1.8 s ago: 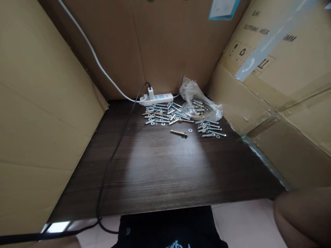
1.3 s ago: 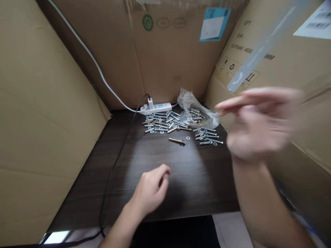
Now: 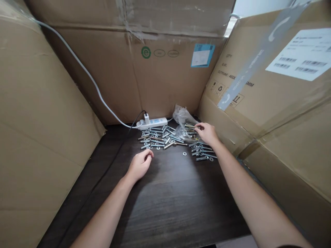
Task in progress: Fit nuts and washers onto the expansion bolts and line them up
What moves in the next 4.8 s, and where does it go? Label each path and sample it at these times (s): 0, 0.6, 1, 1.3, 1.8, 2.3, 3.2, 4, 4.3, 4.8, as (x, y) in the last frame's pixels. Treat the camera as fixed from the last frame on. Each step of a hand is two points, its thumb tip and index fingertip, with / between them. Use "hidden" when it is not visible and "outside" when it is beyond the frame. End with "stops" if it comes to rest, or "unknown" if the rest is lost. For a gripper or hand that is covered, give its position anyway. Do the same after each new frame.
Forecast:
gold expansion bolt: (180, 144) (180, 144) (180, 144) (178, 143) (170, 147) (162, 158) (158, 156) (147, 160) (147, 160) (150, 161)
left hand: (150, 157)/(153, 159) (145, 154)/(148, 153) (163, 152)/(165, 150) (168, 149)/(168, 147) (165, 151)/(165, 149) (161, 160)/(163, 157) (162, 161)/(164, 162) (155, 156)/(154, 170) (155, 157)/(152, 171) (159, 159)/(154, 173)
right hand: (196, 129)/(194, 127) (194, 129)/(192, 128) (186, 145)/(183, 145) (185, 146)/(183, 145) (180, 147)/(179, 146) (169, 160)/(166, 157) (165, 168)/(160, 156) (182, 150)/(179, 148) (185, 154)/(183, 152) (185, 153)/(182, 152)

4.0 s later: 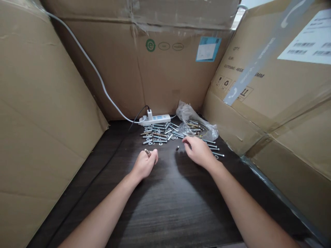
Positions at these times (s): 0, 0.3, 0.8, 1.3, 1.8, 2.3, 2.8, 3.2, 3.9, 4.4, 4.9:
gold expansion bolt: (148, 153) (148, 153) (151, 154) (152, 154) (153, 154) (154, 154) (153, 154) (153, 154) (163, 159) (160, 159) (159, 158)
silver flat washer: (187, 149) (187, 149) (187, 149) (187, 149) (187, 149) (187, 149) (187, 149) (184, 148) (167, 155) (162, 156) (160, 155)
left hand: (157, 150)/(155, 164) (156, 151)/(153, 165) (160, 153)/(155, 167) (161, 153)/(154, 167) (161, 154)/(154, 168) (161, 154)/(154, 167) (161, 154)/(154, 167) (162, 154)/(154, 166) (165, 160)/(159, 170) (164, 159)/(158, 170) (163, 157)/(156, 167)
right hand: (185, 145)/(181, 144) (187, 149)/(185, 148) (187, 149)/(184, 148) (180, 149)/(179, 144) (181, 148)/(178, 144) (180, 147)/(179, 148) (190, 144)/(187, 144) (186, 149)/(185, 147) (168, 153)/(167, 153) (174, 149)/(170, 149) (180, 148)/(178, 145)

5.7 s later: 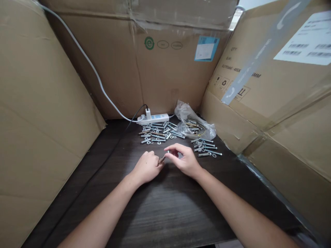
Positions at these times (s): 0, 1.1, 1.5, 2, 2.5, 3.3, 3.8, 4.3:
silver flat washer: (167, 154) hidden hidden (174, 145) stops
small hex nut: hidden hidden hidden hidden (183, 147) (164, 152) (166, 163) (179, 157)
right hand: (168, 154)/(166, 150) (178, 144)/(177, 139) (173, 147)/(172, 143) (180, 144)/(178, 141) (183, 149)/(183, 147) (167, 156)/(162, 155) (178, 145)/(173, 144) (178, 159)/(177, 158)

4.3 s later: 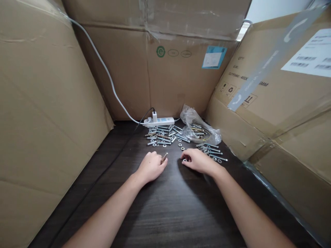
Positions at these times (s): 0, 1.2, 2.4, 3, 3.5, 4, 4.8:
small hex nut: (185, 161) (171, 156) stops
right hand: (184, 162)/(182, 161) (172, 159)/(171, 155) (175, 161)/(169, 156) (176, 162)/(172, 157) (177, 163)/(171, 155) (174, 163)/(177, 159) (178, 163)/(172, 157)

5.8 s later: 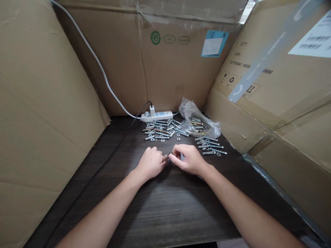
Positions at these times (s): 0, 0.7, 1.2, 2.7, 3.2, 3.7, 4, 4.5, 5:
gold expansion bolt: (165, 158) (166, 159) (166, 158) (166, 158) (168, 156) (174, 149) stops
left hand: (168, 159)/(160, 165) (168, 161)/(161, 167) (167, 161)/(161, 166) (166, 160)/(160, 166) (169, 159)/(163, 164) (170, 154)/(168, 153) (169, 152)/(169, 160) (169, 153)/(171, 159) (171, 154)/(168, 155)
right hand: (171, 157)/(176, 159) (171, 154)/(177, 160) (171, 156)/(176, 160) (170, 158)/(176, 160) (174, 151)/(176, 155) (182, 140)/(187, 151) stops

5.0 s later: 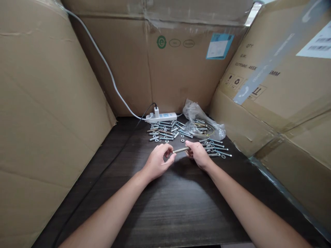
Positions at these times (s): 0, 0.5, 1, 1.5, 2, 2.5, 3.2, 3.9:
gold expansion bolt: (180, 150) (179, 149) (179, 148) (179, 148) (178, 149) (179, 150) (177, 146) (199, 121)
left hand: (175, 155)/(173, 155) (174, 153)/(172, 158) (173, 152)/(172, 153) (173, 151)/(172, 156) (172, 150)/(171, 157) (173, 152)/(172, 160) (175, 155)/(176, 159) (170, 151)/(169, 159)
right hand: (186, 140)/(193, 152) (185, 141)/(189, 154) (185, 141)/(189, 153) (183, 140)/(189, 150) (182, 141)/(188, 150) (182, 141)/(189, 151) (178, 146)/(176, 150) (202, 122)/(198, 121)

